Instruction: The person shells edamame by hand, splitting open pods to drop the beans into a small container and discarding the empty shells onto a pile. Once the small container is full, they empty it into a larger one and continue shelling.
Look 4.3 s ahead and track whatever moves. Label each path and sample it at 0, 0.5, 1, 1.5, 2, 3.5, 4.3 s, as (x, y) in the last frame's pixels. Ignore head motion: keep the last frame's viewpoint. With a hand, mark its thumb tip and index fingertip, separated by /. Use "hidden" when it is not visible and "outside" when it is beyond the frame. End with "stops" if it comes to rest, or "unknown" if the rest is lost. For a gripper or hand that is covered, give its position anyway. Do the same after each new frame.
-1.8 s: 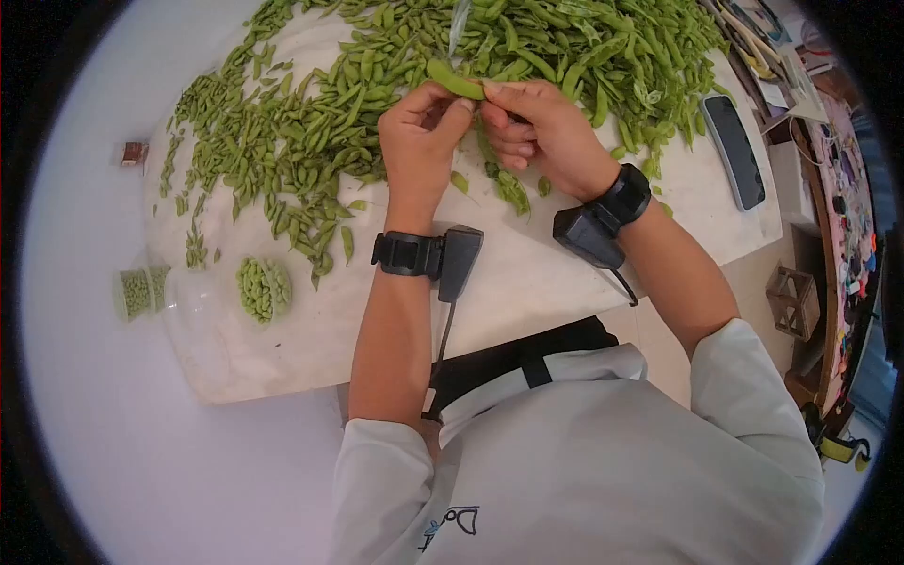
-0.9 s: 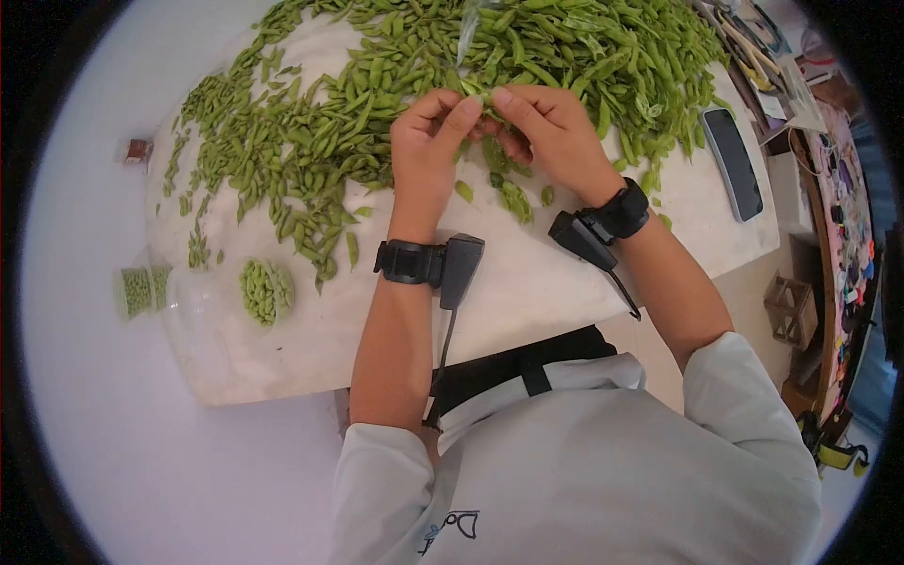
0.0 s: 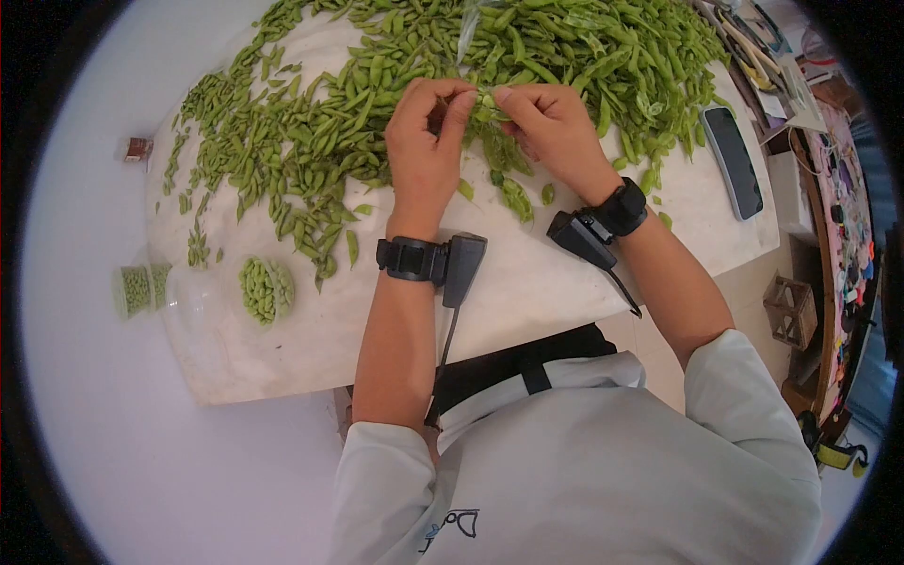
left hand: (469, 103)/(462, 94) (476, 106)/(471, 93) (459, 97)/(451, 85) (488, 107)/(468, 90) (484, 112)/(466, 101) (493, 116)/(484, 98) (423, 85)/(440, 101)
right hand: (502, 92)/(506, 127) (507, 87)/(509, 126) (498, 93)/(506, 125) (499, 93)/(501, 122) (497, 95)/(502, 128) (501, 95)/(502, 113) (491, 113)/(491, 131)

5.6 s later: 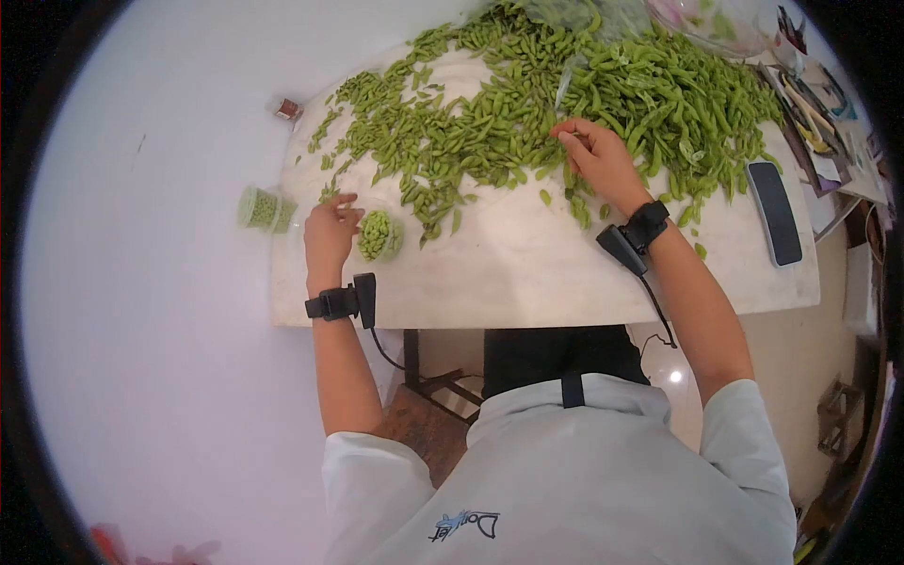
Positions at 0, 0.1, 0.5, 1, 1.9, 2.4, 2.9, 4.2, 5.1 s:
left hand: (355, 215)/(357, 201) (365, 185)/(363, 172) (454, 143)/(458, 125) (445, 155)/(448, 131) (547, 121)/(541, 104) (546, 136)/(536, 112) (552, 134)/(554, 126) (552, 134)/(557, 127) (550, 140)/(550, 141)
right hand: (563, 137)/(557, 140) (562, 138)/(555, 140) (565, 138)/(558, 140) (558, 142)/(554, 144) (571, 128)/(567, 115) (568, 123)/(569, 111) (569, 128)/(566, 131) (565, 132)/(563, 136) (562, 143)/(566, 148)

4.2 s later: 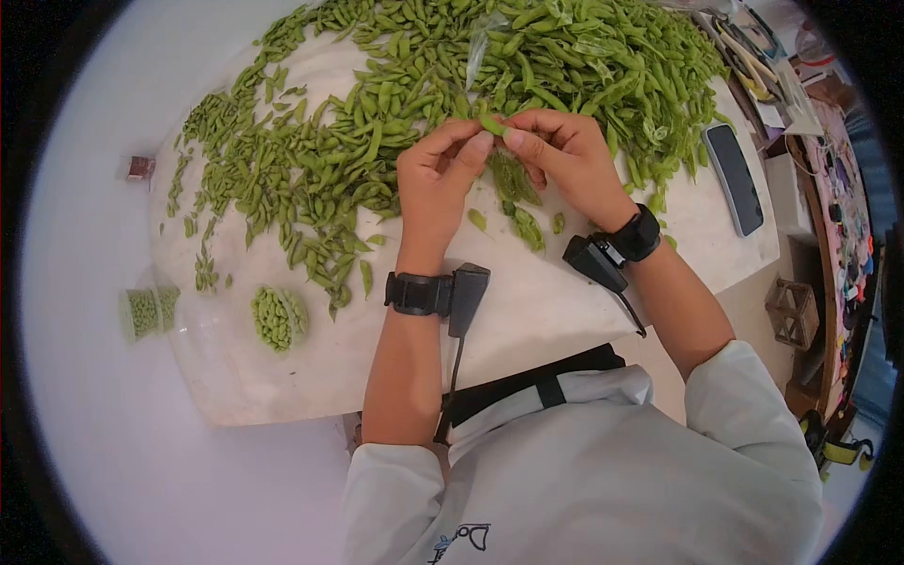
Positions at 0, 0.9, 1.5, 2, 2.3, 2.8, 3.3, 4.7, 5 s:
left hand: (487, 141)/(490, 125) (479, 144)/(478, 145) (477, 142)/(480, 147) (482, 143)/(482, 152) (484, 146)/(483, 152) (492, 147)/(488, 154) (469, 133)/(477, 126) (492, 136)/(496, 138) (487, 138)/(490, 146)
right hand: (510, 136)/(500, 138) (505, 151)/(505, 154) (503, 147)/(502, 149) (501, 148)/(502, 172) (506, 144)/(511, 178) (519, 133)/(527, 171) (517, 126)/(506, 160) (521, 125)/(522, 157) (503, 142)/(513, 172)

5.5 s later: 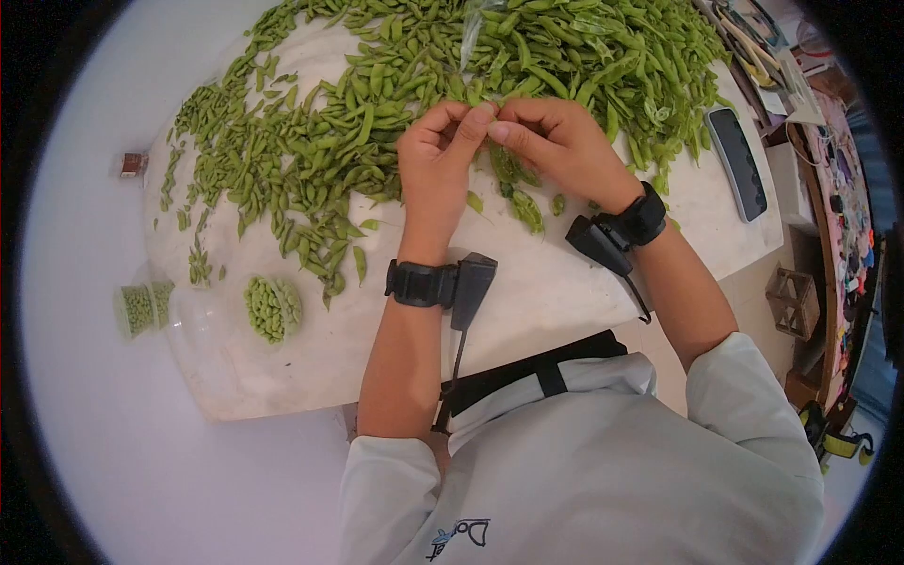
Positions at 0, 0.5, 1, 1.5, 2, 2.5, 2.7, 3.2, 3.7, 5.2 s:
green edamame pod: (492, 113) (502, 116) (496, 113) (517, 129) (502, 116) (506, 114) (510, 118) (503, 117) (498, 114) (502, 109)
left hand: (482, 109)/(489, 120) (490, 110)/(497, 113) (496, 121)/(498, 108) (507, 129)/(494, 107) (446, 107)/(442, 111) (513, 123)/(496, 122) (509, 134)/(492, 132) (500, 135)/(487, 125) (465, 125)/(469, 109) (497, 127)/(482, 111)
right hand: (499, 127)/(504, 149) (517, 102)/(508, 143) (506, 117)/(505, 149) (516, 104)/(512, 142) (510, 103)/(533, 150) (509, 107)/(534, 147) (513, 102)/(541, 141) (509, 107)/(531, 142) (509, 105)/(536, 144) (510, 107)/(522, 134)

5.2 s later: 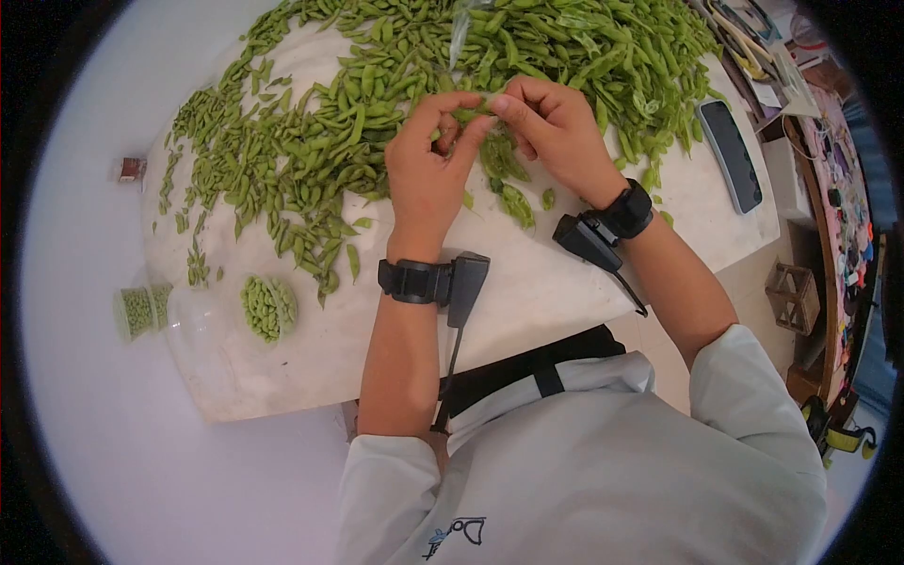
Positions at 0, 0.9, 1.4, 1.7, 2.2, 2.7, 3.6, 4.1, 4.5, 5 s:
green edamame pod: (489, 105) (505, 37) hidden hidden hidden hidden hidden hidden hidden hidden
green edamame pod: hidden hidden hidden hidden hidden hidden (400, 77) (472, 117) stops
left hand: (484, 123)/(469, 107) (284, 148)/(313, 164) (203, 320)/(201, 304) (217, 313)/(223, 291) (292, 344)/(276, 321) (283, 310)/(266, 293) (419, 80)/(405, 62) (471, 122)/(463, 93) (474, 125)/(467, 119) (476, 122)/(465, 123)
right hand: (495, 102)/(509, 129) (550, 46)/(518, 41) (516, 106)/(488, 101) (508, 116)/(482, 117) (508, 118)/(482, 121) (506, 119)/(479, 123) (505, 108)/(483, 108) (493, 110)/(495, 139) (486, 122)/(497, 145) (485, 125)/(489, 137)

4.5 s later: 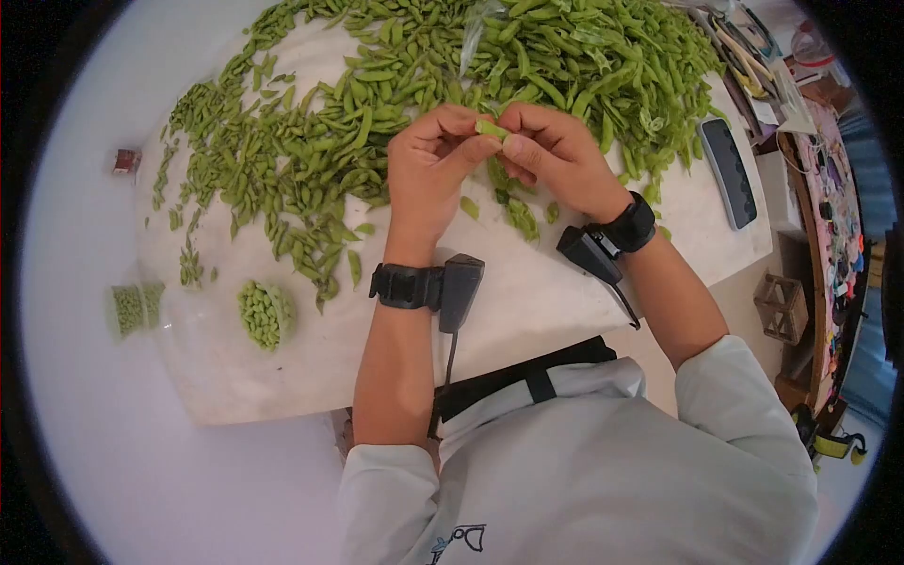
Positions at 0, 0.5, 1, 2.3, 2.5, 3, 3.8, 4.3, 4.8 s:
left hand: (490, 137)/(482, 131) (492, 134)/(480, 135) (484, 125)/(485, 134) (483, 123)/(488, 108) (482, 126)/(493, 112) (493, 125)/(501, 112) (467, 123)/(473, 109) (494, 130)/(488, 128) (491, 129)/(482, 137)

